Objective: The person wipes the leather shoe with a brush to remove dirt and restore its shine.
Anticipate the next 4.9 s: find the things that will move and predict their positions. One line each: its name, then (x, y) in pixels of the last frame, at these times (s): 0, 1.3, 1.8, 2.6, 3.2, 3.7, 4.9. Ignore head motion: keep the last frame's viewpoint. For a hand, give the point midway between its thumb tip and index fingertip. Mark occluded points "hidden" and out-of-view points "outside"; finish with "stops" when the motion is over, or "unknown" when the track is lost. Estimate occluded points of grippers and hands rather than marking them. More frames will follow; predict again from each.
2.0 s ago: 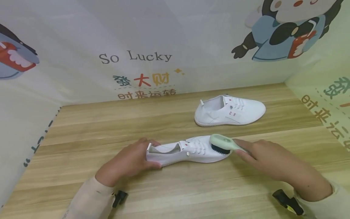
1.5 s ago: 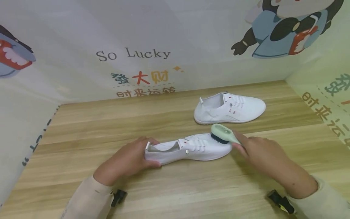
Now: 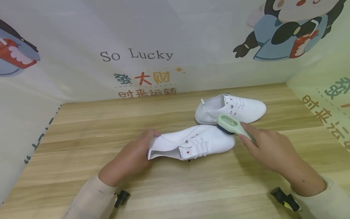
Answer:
white leather shoe: (191, 143) (193, 155) (193, 157) (192, 162) (192, 160) (193, 162) (193, 158)
light green shoe brush: (237, 128) (236, 139) (227, 147) (206, 154) (180, 159) (197, 157) (238, 159)
right hand: (231, 127) (231, 138) (221, 143) (200, 153) (177, 157) (194, 156) (233, 156)

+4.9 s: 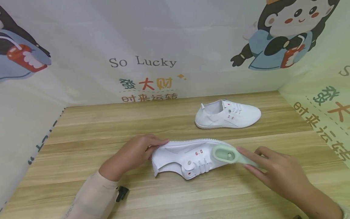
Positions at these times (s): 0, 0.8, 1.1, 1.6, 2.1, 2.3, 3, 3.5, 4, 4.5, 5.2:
light green shoe brush: (236, 157) (200, 155) (183, 157) (183, 157) (210, 154) (218, 154) (232, 153) (205, 151) (183, 156) (196, 154) (227, 150)
right hand: (232, 155) (194, 151) (181, 154) (181, 154) (206, 152) (213, 152) (226, 152) (201, 150) (180, 153) (193, 152) (221, 149)

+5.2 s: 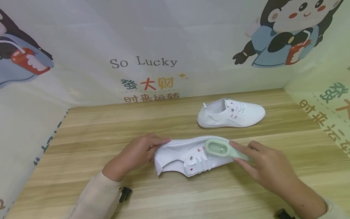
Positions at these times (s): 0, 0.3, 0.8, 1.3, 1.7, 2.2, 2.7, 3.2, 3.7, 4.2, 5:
white leather shoe: (197, 156) (197, 155) (197, 155) (197, 156) (197, 159) (197, 160) (196, 158) (197, 159) (195, 157) (196, 155) (176, 151)
light green shoe brush: (229, 150) (232, 150) (236, 149) (231, 150) (212, 150) (202, 151) (188, 155) (204, 151) (218, 148) (228, 148) (230, 138)
left hand: (162, 141) (162, 142) (164, 141) (164, 141) (164, 141) (164, 140) (164, 140) (164, 140) (164, 140) (164, 140) (145, 141)
right hand: (223, 149) (227, 148) (231, 146) (227, 147) (207, 147) (198, 148) (184, 151) (200, 149) (213, 146) (223, 146) (225, 138)

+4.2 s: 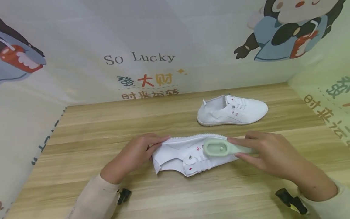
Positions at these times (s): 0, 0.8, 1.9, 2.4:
white leather shoe: (196, 155) (175, 150) (149, 125) (146, 124)
light green shoe brush: (229, 148) (231, 137) (226, 151) (226, 156)
left hand: (163, 139) (142, 140) (122, 126) (119, 127)
right hand: (223, 146) (226, 137) (225, 150) (227, 157)

